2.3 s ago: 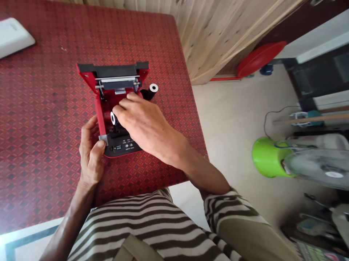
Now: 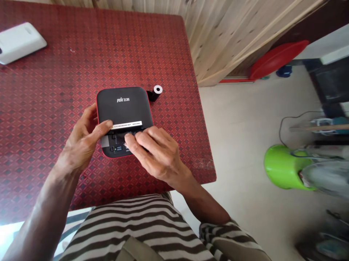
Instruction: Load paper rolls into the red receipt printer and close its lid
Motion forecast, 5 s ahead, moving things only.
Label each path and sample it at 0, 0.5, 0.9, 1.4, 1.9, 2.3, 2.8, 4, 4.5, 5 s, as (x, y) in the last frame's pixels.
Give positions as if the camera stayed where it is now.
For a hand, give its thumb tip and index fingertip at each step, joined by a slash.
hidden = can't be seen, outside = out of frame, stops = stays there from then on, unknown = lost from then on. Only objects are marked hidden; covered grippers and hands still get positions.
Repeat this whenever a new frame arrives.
black paper roll with white end: hidden hidden hidden hidden (126, 117) (120, 121) (119, 119) (156, 120) stops
black paper roll with white end: (157, 91) (157, 91) (157, 91) (157, 91) (157, 91) (157, 91) (157, 91) (157, 91) (204, 93) (117, 116)
left hand: (112, 121)/(109, 107) (114, 121)/(110, 106) (106, 141)/(103, 119) (107, 139)/(106, 121) (105, 139)/(104, 121) (97, 123)/(101, 113) (100, 124)/(103, 115) stops
right hand: (131, 145)/(127, 140) (134, 142)/(132, 138) (154, 147)/(155, 140) (156, 149)/(155, 140) (160, 138)/(157, 132) (119, 107)/(116, 113) (118, 114)/(115, 118) (166, 103)/(169, 89) (185, 111)/(173, 87) (121, 116)/(119, 119)

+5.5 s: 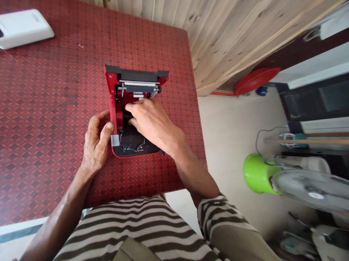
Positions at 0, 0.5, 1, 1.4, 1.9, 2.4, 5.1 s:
black paper roll with white end: (129, 117) (138, 119) (139, 120) hidden hidden hidden (165, 95)
right hand: (132, 118)/(127, 115) (143, 154)/(141, 147) (149, 145)/(143, 146) (148, 148)/(143, 145) (146, 148)/(142, 141) (173, 144)/(171, 145) (157, 101)/(163, 94)

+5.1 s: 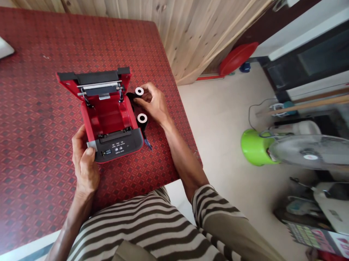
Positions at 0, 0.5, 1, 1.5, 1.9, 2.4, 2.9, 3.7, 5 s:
black paper roll with white end: (142, 120) (140, 118) (99, 125) (104, 123) (103, 125) (109, 122) (112, 127) hidden hidden
right hand: (133, 100)/(138, 92) (139, 126)/(138, 117) (113, 124)/(102, 124) (109, 122)/(105, 126) (109, 134)/(99, 132) (117, 137)/(116, 140) (119, 150)/(117, 144) (126, 153)/(125, 146) (141, 141)/(142, 122)

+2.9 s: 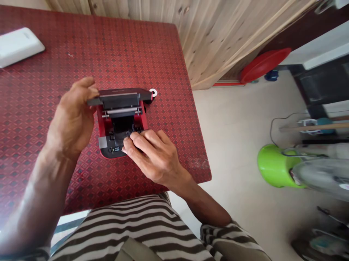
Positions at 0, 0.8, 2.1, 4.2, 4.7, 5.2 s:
black paper roll with white end: (123, 125) hidden hidden (154, 118) stops
black paper roll with white end: (153, 94) (153, 94) (153, 94) (153, 94) (152, 92) (159, 126)
left hand: (95, 94)/(95, 83) (113, 128)/(104, 103) (104, 140)/(101, 121) unknown
right hand: (127, 147)/(126, 142) (134, 152)/(134, 145) (150, 141)/(153, 123) (154, 126)/(153, 114) (150, 101)/(150, 90) (157, 138)/(147, 121)

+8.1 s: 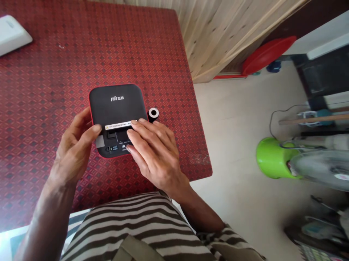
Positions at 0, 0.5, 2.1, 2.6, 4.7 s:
black paper roll with white end: (153, 115) (153, 115) (153, 115) (153, 115) (114, 118)
black paper roll with white end: hidden hidden hidden (165, 82) (151, 87)
left hand: (100, 126)/(99, 106) (102, 138)/(98, 117) (98, 141)/(97, 118) (98, 141)/(95, 119) (99, 142)/(100, 119)
right hand: (132, 147)/(128, 136) (149, 150)/(151, 147) unknown

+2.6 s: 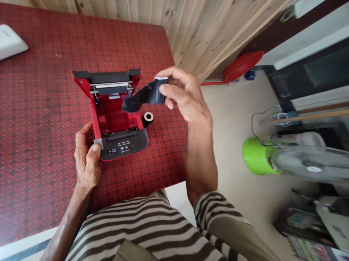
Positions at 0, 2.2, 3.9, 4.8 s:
black paper roll with white end: (148, 119) (113, 123) (123, 121) (124, 123)
black paper roll with white end: (159, 89) (147, 93) stops
left hand: (98, 145)/(95, 123) (99, 145)/(99, 123) (117, 155)/(118, 135) (81, 65)/(81, 77)
right hand: (156, 87)/(157, 84) (116, 114)/(112, 119) (130, 149)/(120, 141) (133, 148)/(126, 145)

